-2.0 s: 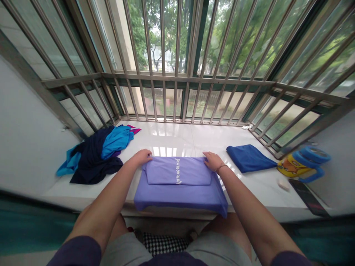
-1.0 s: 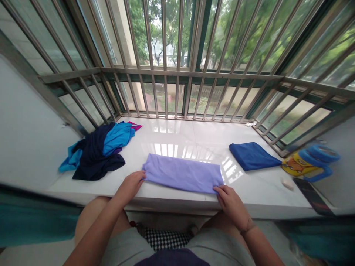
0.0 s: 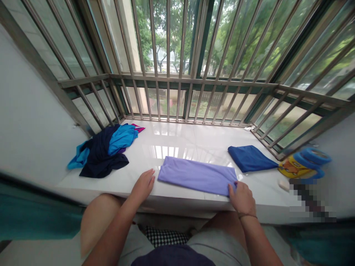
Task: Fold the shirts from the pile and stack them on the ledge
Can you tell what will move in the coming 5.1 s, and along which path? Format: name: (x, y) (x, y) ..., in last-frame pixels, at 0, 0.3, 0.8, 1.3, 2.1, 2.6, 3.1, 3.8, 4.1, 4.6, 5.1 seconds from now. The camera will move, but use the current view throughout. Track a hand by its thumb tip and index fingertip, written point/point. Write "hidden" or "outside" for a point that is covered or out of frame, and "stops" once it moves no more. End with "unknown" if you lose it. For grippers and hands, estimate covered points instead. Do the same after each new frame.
lavender shirt: (197, 176) (199, 177) (201, 178) (195, 178) (235, 158) (251, 146) (249, 154) stops
left hand: (153, 176)/(155, 172) (163, 177)/(165, 172) (164, 179)/(165, 175) (165, 182)/(167, 177) stops
right hand: (229, 185)/(234, 183) (231, 186)/(234, 189) (216, 168)/(217, 163) (173, 195)/(176, 178) (245, 145)/(244, 145) (270, 137)/(273, 137) (224, 171)/(224, 167) (206, 180)/(206, 172) stops

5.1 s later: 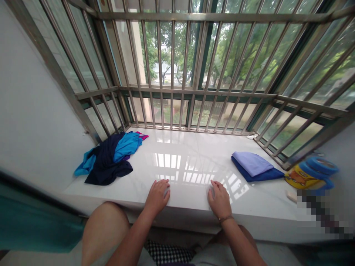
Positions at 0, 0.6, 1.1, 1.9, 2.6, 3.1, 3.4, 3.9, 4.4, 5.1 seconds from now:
navy shirt with patterned shoulders: (106, 163) (106, 163) (106, 163) (106, 163) (106, 163) (106, 163) (110, 162) (166, 184) (182, 209) (183, 207)
left hand: (167, 191)/(170, 187) (167, 191)/(170, 187) (167, 191)/(170, 187) (167, 191)/(170, 187) (167, 190)/(170, 187) (137, 172)/(136, 166) (127, 171)/(127, 173) (192, 232)/(197, 223) (149, 203)/(152, 187) (175, 204)/(182, 197)
right hand: (211, 190)/(210, 181) (211, 190)/(210, 181) (211, 190)/(210, 181) (211, 190)/(211, 181) (211, 190)/(210, 181) (211, 190)/(210, 181) (211, 189)/(211, 181) (186, 210)/(178, 202) (220, 236)/(205, 224) (186, 208)/(185, 188)

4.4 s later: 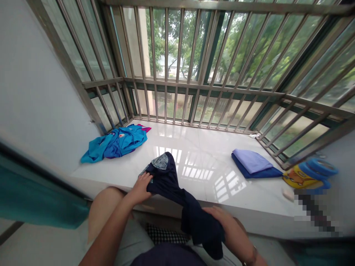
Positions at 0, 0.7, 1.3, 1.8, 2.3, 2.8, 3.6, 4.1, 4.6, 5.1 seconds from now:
navy shirt with patterned shoulders: (180, 198) (182, 196) (182, 193) (187, 187) (168, 172) (173, 180) (178, 185) (178, 183) (173, 183) (174, 183)
left hand: (149, 191)/(153, 177) (174, 193)/(181, 187) (150, 176)/(149, 172) (138, 158)/(137, 152) (171, 171)/(171, 163) (191, 215)/(190, 193) (174, 177)/(176, 173) (195, 176)/(195, 170) (191, 173)/(194, 169) (190, 168)/(192, 165)
right hand: (214, 224)/(202, 212) (184, 198)/(185, 180) (222, 195)/(220, 188) (239, 177)/(243, 169) (190, 177)/(188, 169) (195, 186)/(192, 182) (208, 179)/(211, 175) (212, 173)/(213, 174) (195, 184)/(191, 181) (204, 198)/(203, 185)

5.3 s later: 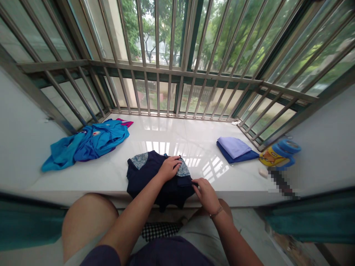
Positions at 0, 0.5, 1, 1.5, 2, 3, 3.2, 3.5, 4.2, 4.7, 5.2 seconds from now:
navy shirt with patterned shoulders: (160, 180) (161, 180) (160, 180) (160, 180) (159, 181) (172, 182) (172, 182) (171, 182) (172, 180) (171, 179) (170, 183)
left hand: (179, 164)/(182, 163) (179, 163)/(181, 159) (181, 163)/(181, 157) (181, 166)/(180, 159) (177, 161)/(180, 163) (165, 179)/(165, 171) (156, 178)/(159, 172) (152, 174)/(153, 170) (160, 161)/(160, 155) (161, 153)/(158, 152) (150, 166)/(151, 166)
right hand: (194, 186)/(191, 182) (190, 187)/(194, 180) (196, 188)/(190, 186) (189, 181)/(185, 177) (183, 184)/(180, 176) (184, 172)/(187, 162) (184, 172)/(186, 162) unknown

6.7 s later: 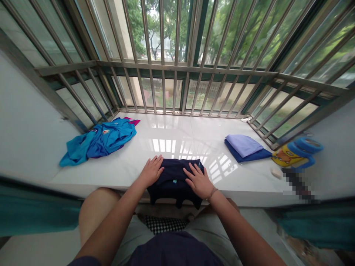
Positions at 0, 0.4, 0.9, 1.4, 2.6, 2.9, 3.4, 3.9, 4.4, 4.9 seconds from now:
navy shirt with patterned shoulders: (175, 182) (176, 181) (180, 168) (179, 167) (180, 167) (180, 169) (179, 169) (179, 169) (180, 168) (181, 159)
left hand: (162, 168)/(164, 160) (160, 161)/(159, 159) (159, 140)/(160, 138) (155, 175)/(152, 178) (152, 189)/(158, 185) (150, 192)/(155, 186) (159, 152)/(159, 154) (167, 139)/(165, 139) (167, 137)/(166, 136) (161, 154)/(164, 153)
right hand: (188, 178)/(184, 168) (194, 163)/(193, 160) (198, 141)/(195, 138) (204, 177)/(206, 175) (195, 188)/(191, 184) (191, 192)/(194, 183) (199, 159)/(200, 159) (197, 140)/(197, 138) (193, 140)/(194, 139) (201, 155)/(196, 152)

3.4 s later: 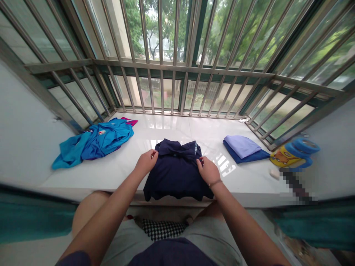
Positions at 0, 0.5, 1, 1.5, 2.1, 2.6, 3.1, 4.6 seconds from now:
navy shirt with patterned shoulders: (177, 171) (178, 171) (178, 169) (179, 161) (182, 171) (193, 175) (194, 175) hidden
left hand: (157, 154)/(157, 156) (165, 140)/(163, 140) (165, 138)/(164, 137) (159, 155)/(162, 154) (159, 195)/(162, 181) (164, 196)/(168, 184) (157, 186)/(158, 175) (158, 188)/(159, 176)
right hand: (198, 160)/(199, 160) (195, 141)/(195, 139) (192, 141)/(192, 140) (200, 156)/(195, 153) (200, 183)/(201, 177) (216, 172)/(219, 172) (183, 197)/(180, 186) unknown

